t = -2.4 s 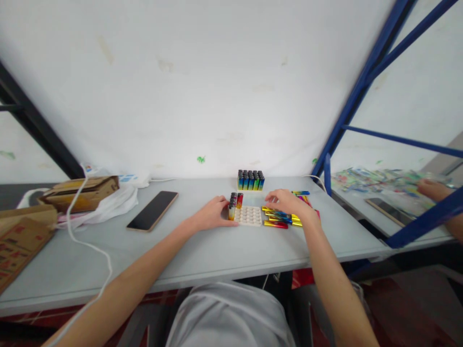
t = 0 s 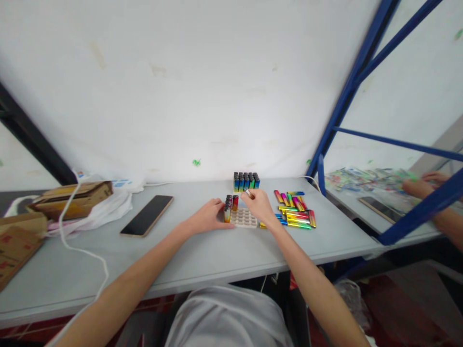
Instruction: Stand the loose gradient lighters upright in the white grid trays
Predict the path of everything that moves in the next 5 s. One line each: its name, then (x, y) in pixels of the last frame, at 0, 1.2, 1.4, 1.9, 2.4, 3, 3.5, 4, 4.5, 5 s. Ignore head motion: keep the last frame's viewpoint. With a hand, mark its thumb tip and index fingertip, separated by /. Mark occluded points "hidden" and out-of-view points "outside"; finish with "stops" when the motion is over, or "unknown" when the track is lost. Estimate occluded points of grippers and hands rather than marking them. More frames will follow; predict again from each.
silver-gold gradient lighter: (250, 194) (236, 209) (235, 207) (235, 207) (235, 207) (235, 207) (235, 207) (235, 207) hidden hidden
blue-gold gradient lighter: hidden hidden hidden (270, 213) (263, 191) (247, 186) (250, 194) (246, 193) (237, 206) (236, 208)
right hand: (242, 193)/(252, 201) (235, 207)/(241, 214) (237, 209)/(243, 214) (271, 214)/(270, 215) (261, 194)/(261, 193) (244, 183)/(244, 188) (247, 181)/(252, 201) (244, 182)/(240, 195) (233, 204)/(235, 204) (233, 206)/(240, 210)

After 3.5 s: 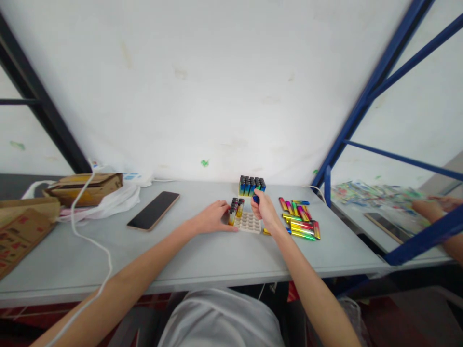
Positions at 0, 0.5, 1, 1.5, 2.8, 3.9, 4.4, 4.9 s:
blue-gold gradient lighter: (256, 199) (252, 197) (242, 209) stops
blue-gold gradient lighter: hidden hidden hidden hidden hidden (271, 211) (268, 195) (264, 197)
right hand: (254, 185)/(257, 205) (253, 186)/(246, 199) (238, 207)/(240, 207) (238, 209)/(245, 213) (242, 215)/(247, 217) (266, 206)/(265, 207) (262, 188)/(266, 201) unknown

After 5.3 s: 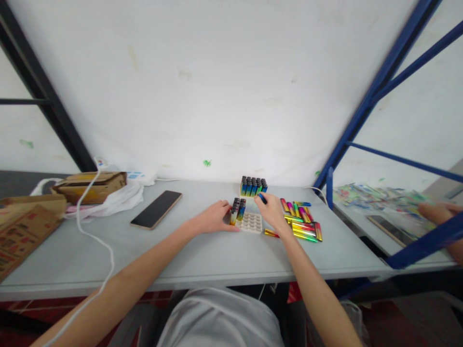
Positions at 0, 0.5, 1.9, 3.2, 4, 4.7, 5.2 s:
blue-gold gradient lighter: (263, 199) (260, 200) (241, 213) stops
red-gold gradient lighter: (272, 233) (272, 233) hidden (266, 199) (258, 198) (258, 199) (253, 203)
right hand: (255, 195)/(261, 205) (250, 197)/(259, 206) (241, 215)/(245, 223) (260, 199)/(259, 198) (249, 192)/(257, 205) (248, 195)/(258, 207) (247, 198)/(252, 208)

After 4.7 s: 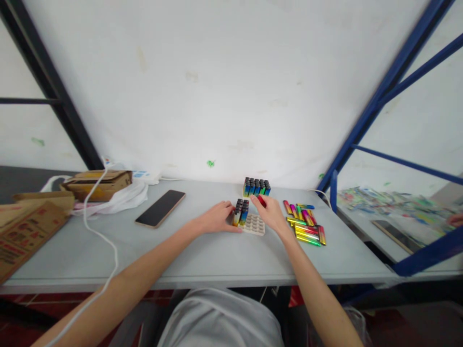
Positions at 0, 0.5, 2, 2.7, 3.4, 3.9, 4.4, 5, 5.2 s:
red-gold gradient lighter: (261, 200) (256, 204) (242, 219) stops
red-gold gradient lighter: (287, 207) (287, 207) hidden (279, 205) (269, 199) (264, 197) (265, 197) (253, 206) (252, 206)
right hand: (252, 196)/(261, 208) (250, 198)/(255, 209) (260, 211)/(264, 217) (278, 209)/(275, 208) (264, 194)/(261, 192) (255, 193)/(260, 207) (256, 192)/(259, 203) (248, 204)/(255, 212) (248, 208)/(253, 214)

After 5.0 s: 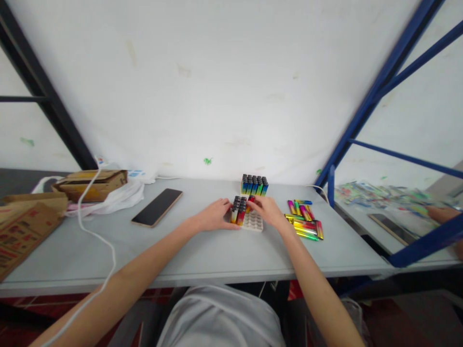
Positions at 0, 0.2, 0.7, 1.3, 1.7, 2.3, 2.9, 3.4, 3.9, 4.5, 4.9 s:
magenta-gold gradient lighter: (292, 206) (292, 206) (285, 207) (279, 207) (277, 198) (265, 195) (263, 196) (250, 205) stops
right hand: (246, 202)/(253, 209) (246, 206)/(250, 211) (272, 198)/(270, 199) (278, 208)/(275, 200) (272, 197)/(273, 194) (256, 189)/(262, 203) (253, 192)/(259, 202) (249, 201)/(250, 202) stops

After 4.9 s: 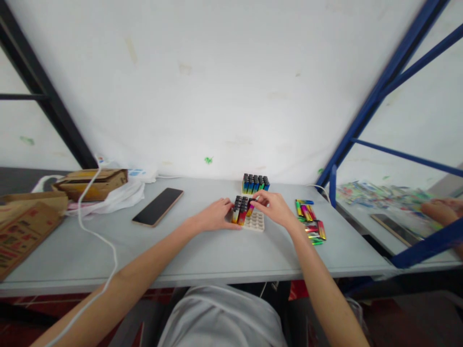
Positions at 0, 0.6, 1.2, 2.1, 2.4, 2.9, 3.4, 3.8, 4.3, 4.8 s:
magenta-gold gradient lighter: (305, 211) (306, 211) (306, 211) (298, 200) (290, 199) (272, 191) (271, 194) (260, 198) (250, 209) (250, 211)
right hand: (251, 202)/(251, 202) (278, 196)/(277, 195) (304, 207)/(305, 208) (293, 196)/(293, 196) (286, 190)/(284, 194) (262, 187)/(269, 201) (259, 190)/(266, 202) (254, 193)/(254, 199) (248, 206)/(246, 202) (250, 205)/(251, 204)

